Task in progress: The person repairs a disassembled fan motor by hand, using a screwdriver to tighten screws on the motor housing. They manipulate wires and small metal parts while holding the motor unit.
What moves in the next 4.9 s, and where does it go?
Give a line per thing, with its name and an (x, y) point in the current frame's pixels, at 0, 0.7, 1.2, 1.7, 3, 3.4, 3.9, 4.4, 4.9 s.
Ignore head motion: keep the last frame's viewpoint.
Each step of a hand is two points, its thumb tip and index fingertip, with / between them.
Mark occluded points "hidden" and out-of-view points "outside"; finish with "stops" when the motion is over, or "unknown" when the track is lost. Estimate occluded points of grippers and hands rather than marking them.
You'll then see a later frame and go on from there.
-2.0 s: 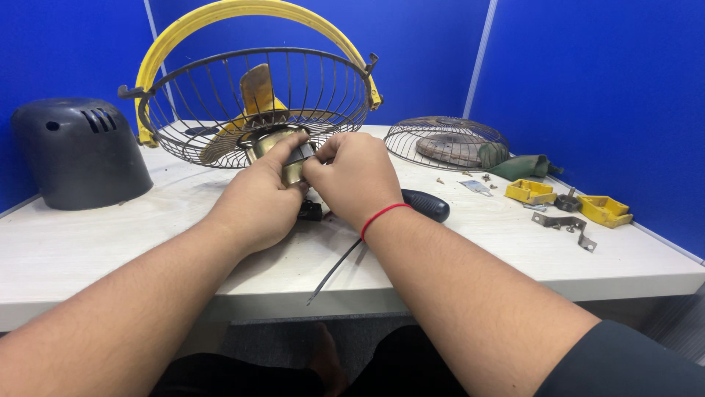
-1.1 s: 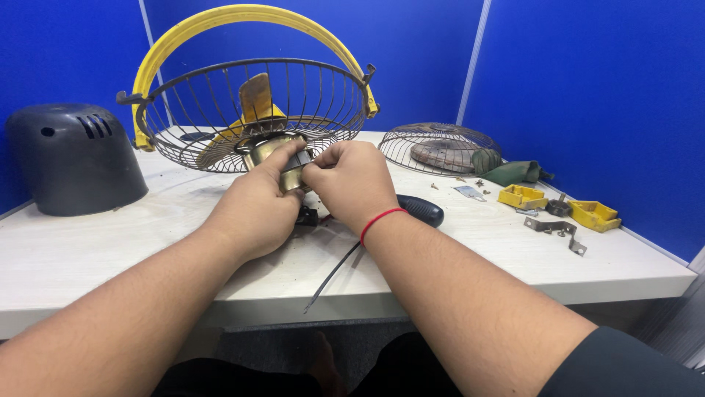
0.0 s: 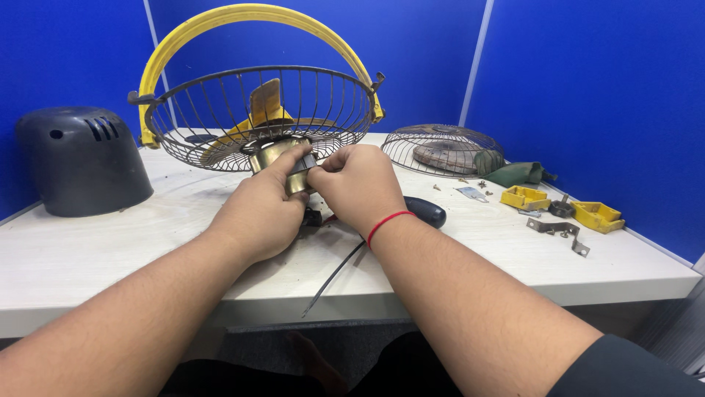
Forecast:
small silver bolt: hidden hidden hidden hidden hidden (288, 181) (286, 185) (292, 182) (324, 187)
left hand: (302, 198)/(307, 145) (302, 199)/(308, 146) (303, 199)/(309, 147) (304, 198)/(308, 146) (290, 151)/(291, 147) (283, 146)/(285, 149) (280, 150)/(282, 147) (281, 153)/(281, 150) (283, 177)/(284, 176)
right hand: (313, 173)/(320, 176) (312, 176)/(314, 181) (314, 178)/(318, 180) (358, 163)/(351, 153) (305, 192)/(303, 188) (292, 187)/(290, 181) (293, 189)/(290, 186) (297, 185)/(297, 183) (333, 172)/(343, 173)

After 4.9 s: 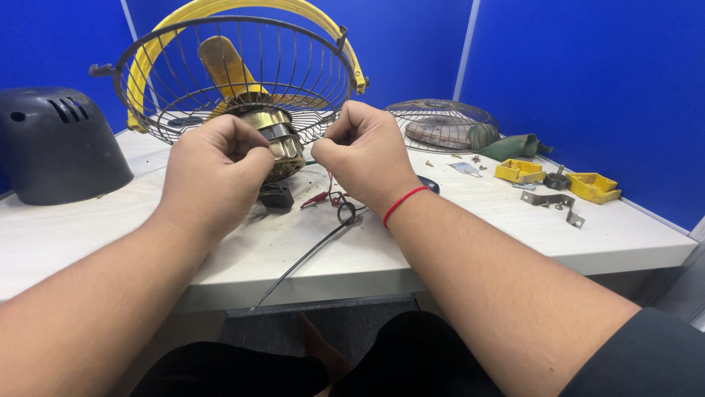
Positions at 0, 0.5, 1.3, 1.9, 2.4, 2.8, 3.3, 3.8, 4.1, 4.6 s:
small silver bolt: (310, 163) (310, 148) (291, 152) (286, 156) (295, 160) (289, 160) (291, 155) (295, 158) (287, 157) (289, 157)
left hand: (265, 154)/(266, 153) (275, 155)/(278, 146) (290, 169)/(291, 160) (280, 162)/(282, 158) (286, 167)/(289, 161) (279, 162)/(284, 159) (282, 161)/(286, 153) (289, 164)/(292, 157) (278, 159)/(279, 158) (281, 162)/(286, 155)
right hand: (318, 147)/(329, 148) (308, 154)/(307, 146) (296, 159)/(293, 152) (295, 158)/(292, 154) (298, 138)/(302, 175) (293, 148)/(297, 171) (299, 163)/(293, 155) (301, 149)/(302, 178) (297, 157)/(293, 157) (293, 147)/(294, 173)

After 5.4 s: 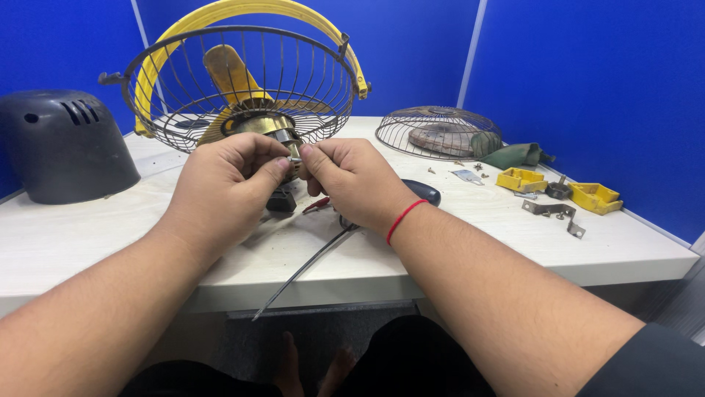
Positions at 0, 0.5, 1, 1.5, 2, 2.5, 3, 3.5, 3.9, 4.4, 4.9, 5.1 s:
left hand: (287, 164)/(292, 161) (283, 162)/(284, 159) (281, 161)/(284, 156) (282, 162)/(286, 158) (284, 164)/(287, 159) (283, 162)/(287, 158) (282, 163)/(287, 158) (284, 169)/(287, 164) (287, 169)/(289, 165) (297, 180)/(301, 166) (295, 165)/(296, 160) (297, 175)/(297, 165)
right hand: (303, 150)/(303, 183) (297, 164)/(294, 156) (301, 156)/(297, 175) (297, 158)/(293, 178) (303, 161)/(300, 163) (298, 174)/(298, 164) (299, 170)/(295, 167) (301, 158)/(297, 180) (301, 170)/(300, 174) (305, 160)/(305, 185) (304, 170)/(301, 179) (299, 175)/(299, 175)

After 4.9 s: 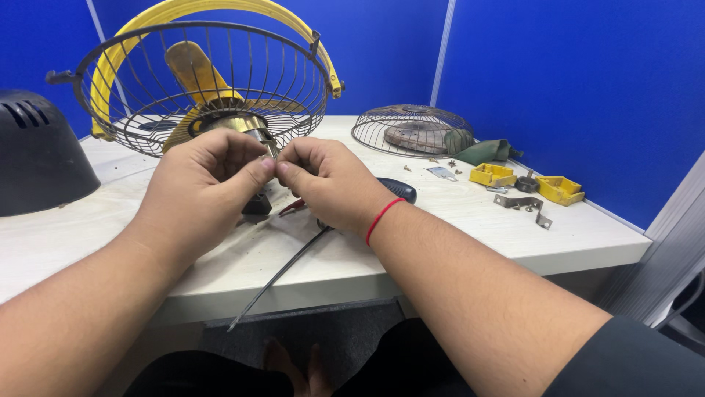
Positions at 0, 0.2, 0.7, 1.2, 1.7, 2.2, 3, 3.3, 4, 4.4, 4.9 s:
small silver bolt: (274, 162) (274, 170) (271, 169) (269, 171) (266, 174) (266, 176) stops
left hand: (269, 165)/(270, 160) (271, 176)/(272, 165) (269, 177)/(271, 163) (268, 179)/(270, 161) (265, 181)/(264, 159) (266, 182)/(264, 157) (272, 183)/(267, 156) stops
right hand: (278, 170)/(276, 179) (274, 175)/(274, 176) (277, 157)/(279, 183) (276, 161)/(278, 185) (274, 170)/(272, 184) (272, 178)/(271, 184) (278, 183)/(276, 182) (283, 179)/(278, 185) (280, 175)/(276, 187) (283, 187)/(279, 181) (285, 176)/(282, 188)

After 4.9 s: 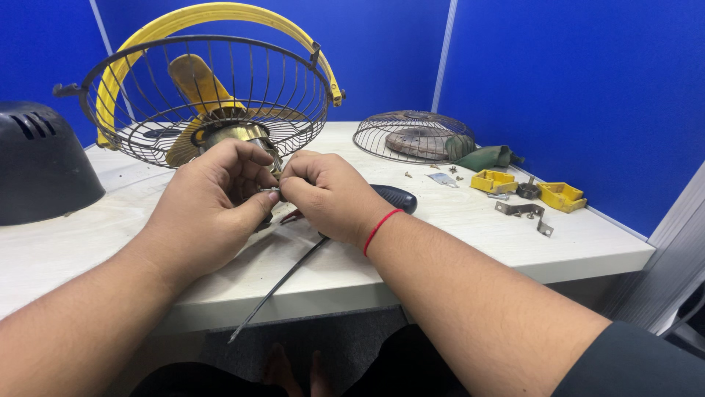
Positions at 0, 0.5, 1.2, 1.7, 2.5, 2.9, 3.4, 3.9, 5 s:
left hand: (275, 198)/(274, 170) (275, 191)/(273, 169) (274, 196)/(273, 166) (269, 183)/(269, 166) (271, 189)/(264, 161) (266, 185)/(261, 161) (264, 181)/(264, 165) (271, 194)/(266, 162) (275, 189)/(262, 166)
right hand: (287, 186)/(284, 197) (285, 197)/(282, 191) (283, 182)/(283, 200) (278, 190)/(275, 187) (273, 190)/(269, 180) (276, 189)/(270, 180) (278, 190)/(273, 184) stops

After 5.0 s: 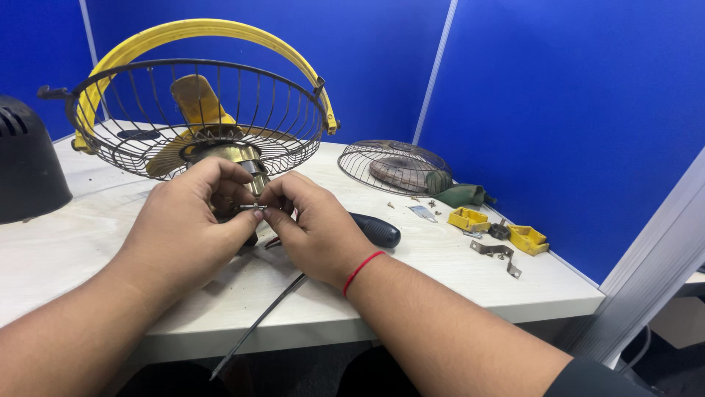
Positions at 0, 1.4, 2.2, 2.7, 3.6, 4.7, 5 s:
small silver bolt: (253, 206) (261, 209) (259, 206) (257, 205) (260, 200) (406, 186) (413, 211)
left hand: (259, 213)/(248, 188) (260, 210)/(254, 190) (260, 211)/(252, 181) (258, 209)/(253, 180) (247, 199)/(245, 184) (262, 213)/(253, 193) (214, 179)/(216, 163)
right hand: (263, 215)/(262, 207) (264, 218)/(264, 212) (264, 212)/(261, 204) (265, 211)/(261, 203) (265, 210)/(263, 201) (407, 189)/(402, 188) (415, 218)/(417, 211)

